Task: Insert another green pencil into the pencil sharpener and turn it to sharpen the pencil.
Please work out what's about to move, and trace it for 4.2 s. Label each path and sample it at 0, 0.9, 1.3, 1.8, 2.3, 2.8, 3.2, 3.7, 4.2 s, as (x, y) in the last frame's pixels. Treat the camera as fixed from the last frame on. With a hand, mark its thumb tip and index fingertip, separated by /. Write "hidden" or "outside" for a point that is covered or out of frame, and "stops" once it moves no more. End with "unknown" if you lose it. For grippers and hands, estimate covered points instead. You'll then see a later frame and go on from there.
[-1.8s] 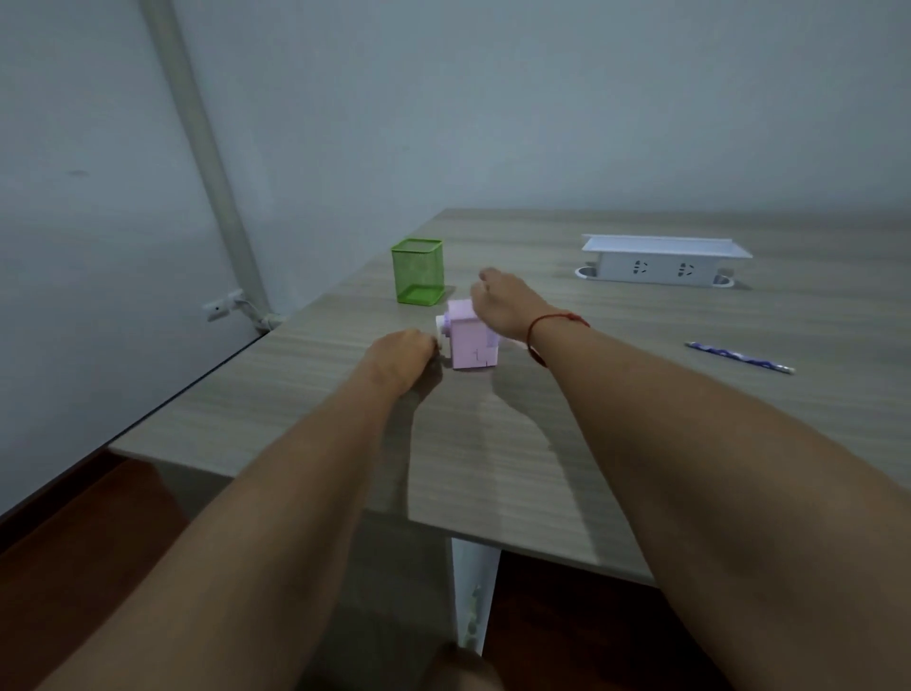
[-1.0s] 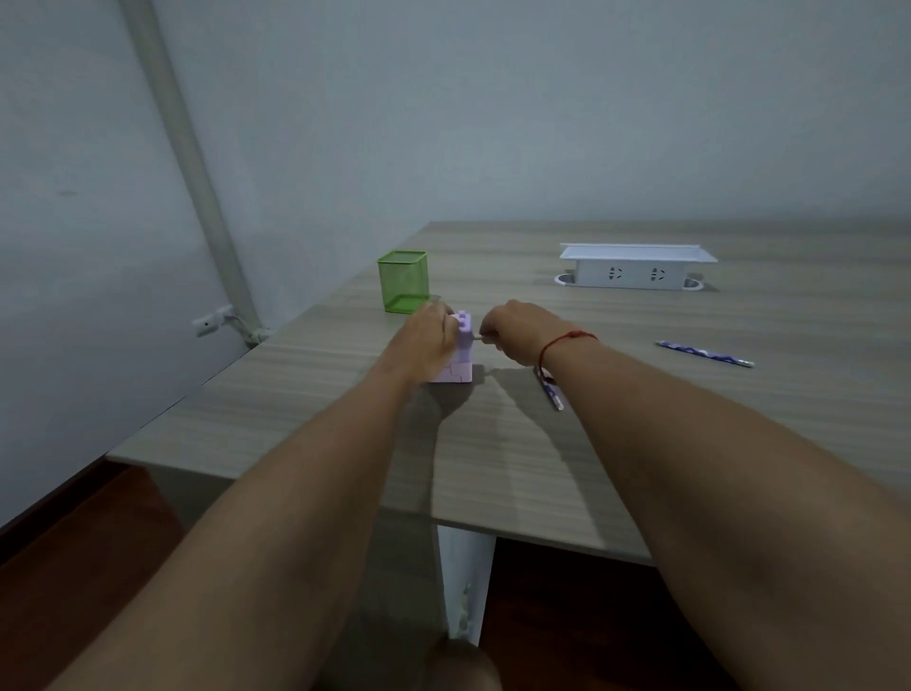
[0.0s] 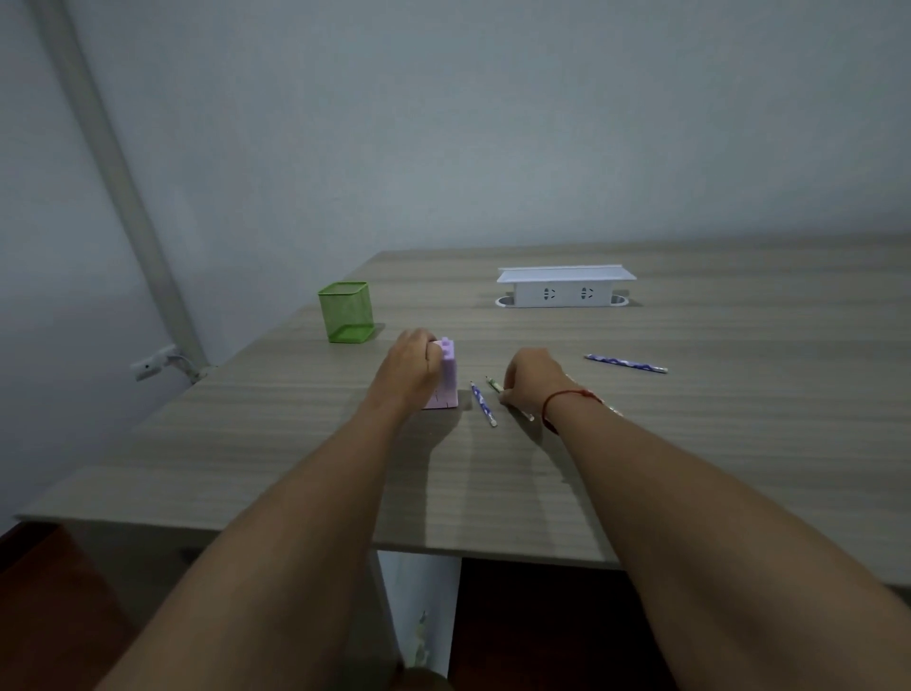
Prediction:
pink crank pencil sharpener: (443, 375) (414, 382) (414, 381) (414, 382) (413, 384) (414, 382) (416, 382) (404, 381) (403, 390)
green patterned pencil: (611, 409) (485, 374) (463, 376) (458, 374) (451, 378) (441, 379) (426, 378) (431, 383) (431, 383)
left hand: (429, 341)/(432, 353) (397, 348)/(402, 357) (395, 347)/(403, 354) (395, 345)/(409, 354) (393, 344)/(408, 354) (396, 345)/(407, 357) (397, 342)/(405, 355) (362, 342)/(365, 327) (368, 405)/(365, 412)
right hand: (507, 389)/(512, 385) (511, 378)/(493, 368) (488, 379)/(474, 365) (490, 370)/(476, 360) (483, 373)/(466, 367) (469, 371)/(460, 368) (458, 368)/(448, 370) (455, 368)/(424, 338) (370, 385)/(379, 357)

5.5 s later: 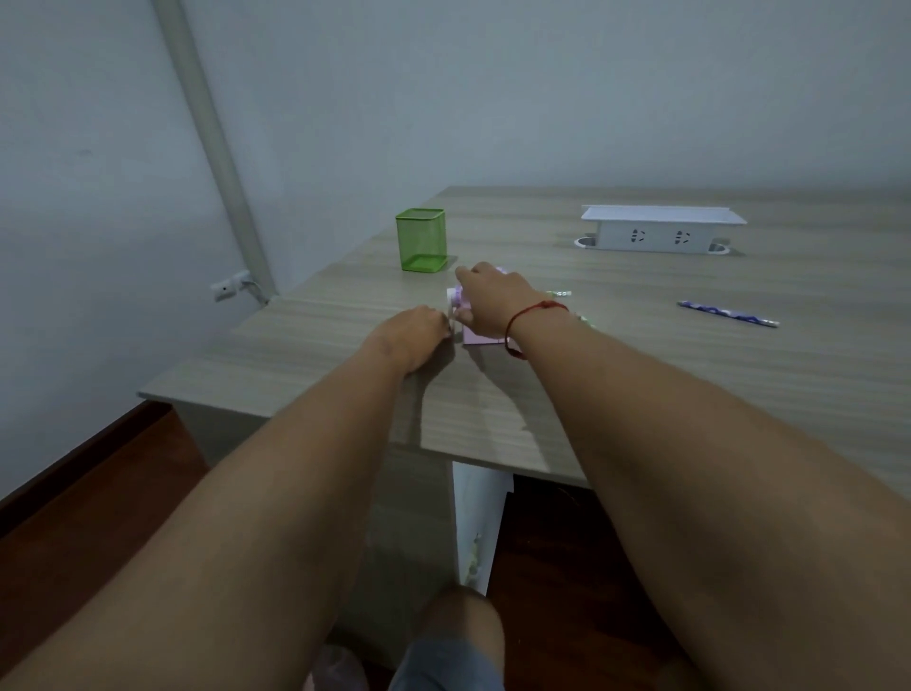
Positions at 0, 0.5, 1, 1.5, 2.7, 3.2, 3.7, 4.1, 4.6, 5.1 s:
left hand: (445, 327)/(439, 334) (429, 259)/(446, 255) (441, 316)/(441, 317) (444, 316)/(437, 316) (436, 326)/(434, 331) (439, 293)/(444, 292) (436, 270)/(448, 267) (435, 311)/(440, 313) (449, 312)/(442, 312) (435, 256)/(444, 252)

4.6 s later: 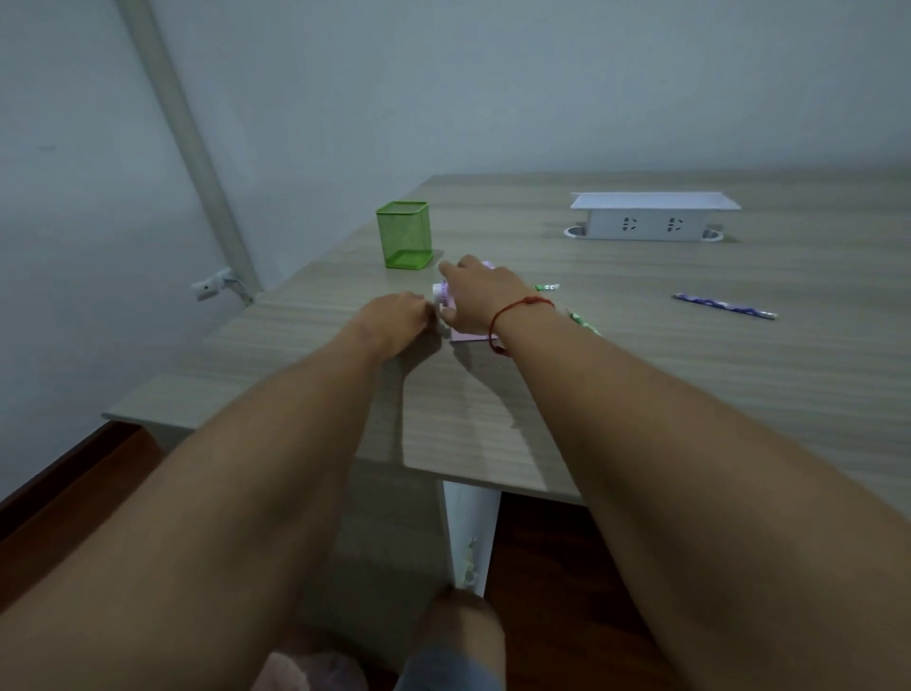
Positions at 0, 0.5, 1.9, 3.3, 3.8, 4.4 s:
left hand: (433, 314)/(426, 314) (415, 256)/(426, 252) (417, 261)/(424, 256) (434, 313)/(430, 322) (420, 251)/(422, 248) (432, 318)/(430, 318)

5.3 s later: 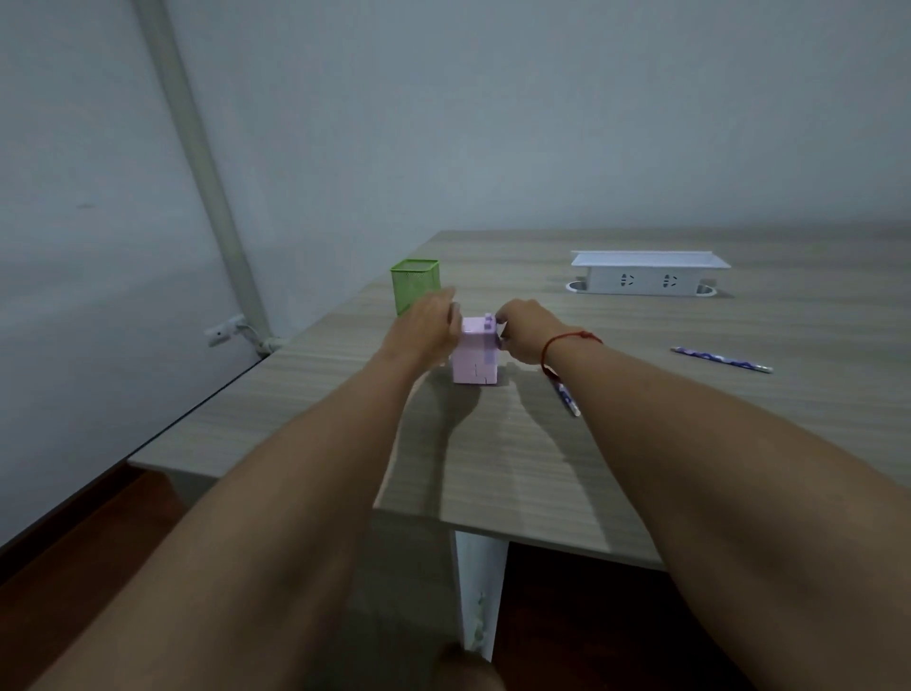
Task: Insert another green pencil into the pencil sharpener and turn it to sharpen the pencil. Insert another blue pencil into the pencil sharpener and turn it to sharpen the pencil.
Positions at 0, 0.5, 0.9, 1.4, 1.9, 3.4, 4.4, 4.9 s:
pink crank pencil sharpener: (475, 350) (471, 351) (468, 351) (491, 360) (493, 362) (502, 361) (494, 370) (494, 370)
green patterned pencil: (501, 338) (495, 338) (528, 345) (549, 334) (600, 325) (621, 389) stops
blue patterned pencil: (722, 359) (722, 359) (722, 359) (722, 359) (722, 359) (691, 364) (560, 361) (550, 359)
left hand: (452, 302)/(449, 295) (460, 314)/(465, 323) (454, 310)/(456, 330) (478, 320)/(483, 335) (477, 324)/(483, 334) (489, 321)/(490, 340) (484, 331)/(494, 338) (481, 331)/(492, 341)
right hand: (507, 334)/(502, 326) (518, 329)/(504, 332) (550, 333)/(542, 334) (553, 347)/(563, 337) (620, 331)/(615, 321) (692, 351)/(694, 345) (587, 360)/(573, 358) (576, 363)/(563, 351)

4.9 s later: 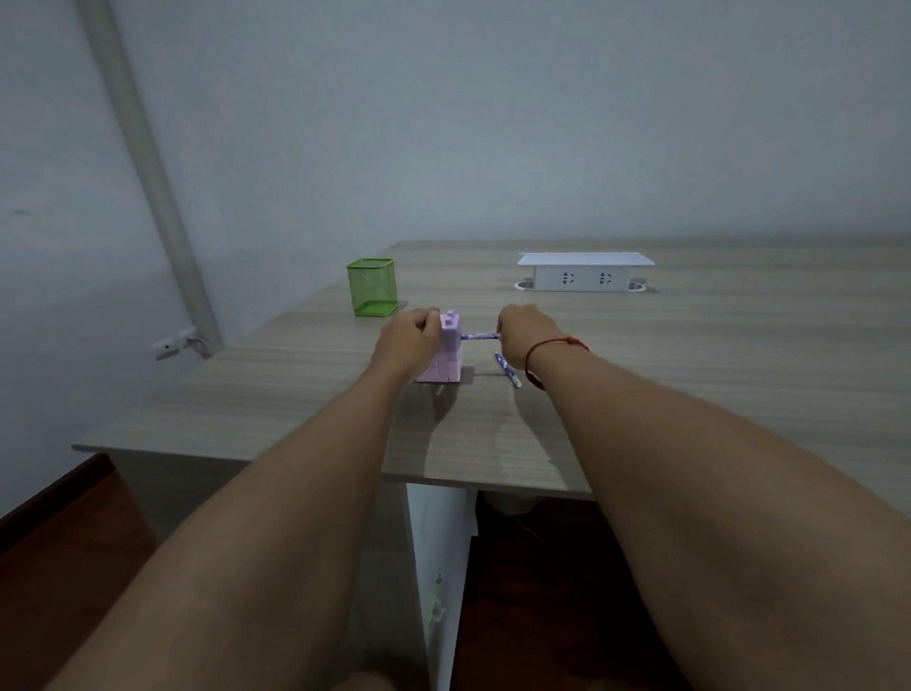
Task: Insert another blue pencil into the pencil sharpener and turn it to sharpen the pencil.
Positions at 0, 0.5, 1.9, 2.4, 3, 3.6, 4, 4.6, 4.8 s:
left hand: (430, 312)/(441, 324) (429, 310)/(438, 317) (431, 305)/(436, 324) (394, 373)/(407, 369) (395, 360)/(389, 367) (377, 313)/(389, 310) (379, 301)/(395, 301) (386, 365)/(386, 369) (392, 368)/(395, 361)
right hand: (516, 339)/(505, 331) (517, 344)/(509, 339) (509, 334)/(495, 334) (453, 360)/(422, 308) (407, 348)/(415, 329) (412, 350)/(415, 322) (406, 344)/(419, 323) (405, 342)/(419, 326) (408, 345)/(415, 318)

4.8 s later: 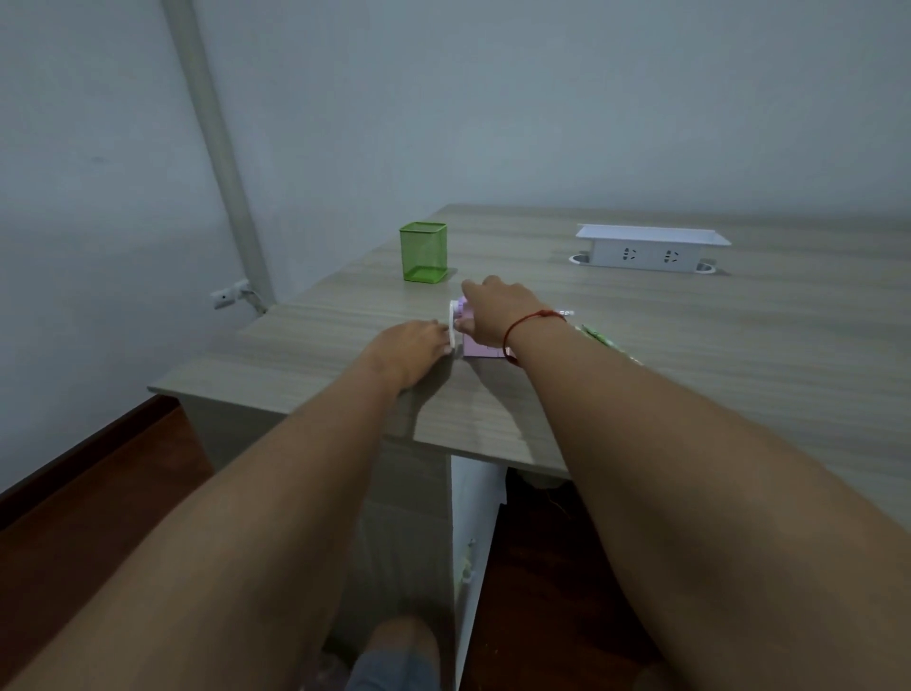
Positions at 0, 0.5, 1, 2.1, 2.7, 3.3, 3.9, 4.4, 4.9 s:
left hand: (444, 338)/(446, 331) (455, 325)/(458, 318) (444, 267)/(442, 268) (452, 332)/(450, 331) (448, 264)/(449, 268) (436, 343)/(434, 342) (446, 319)/(449, 314) (446, 265)/(446, 264) (439, 330)/(435, 335)

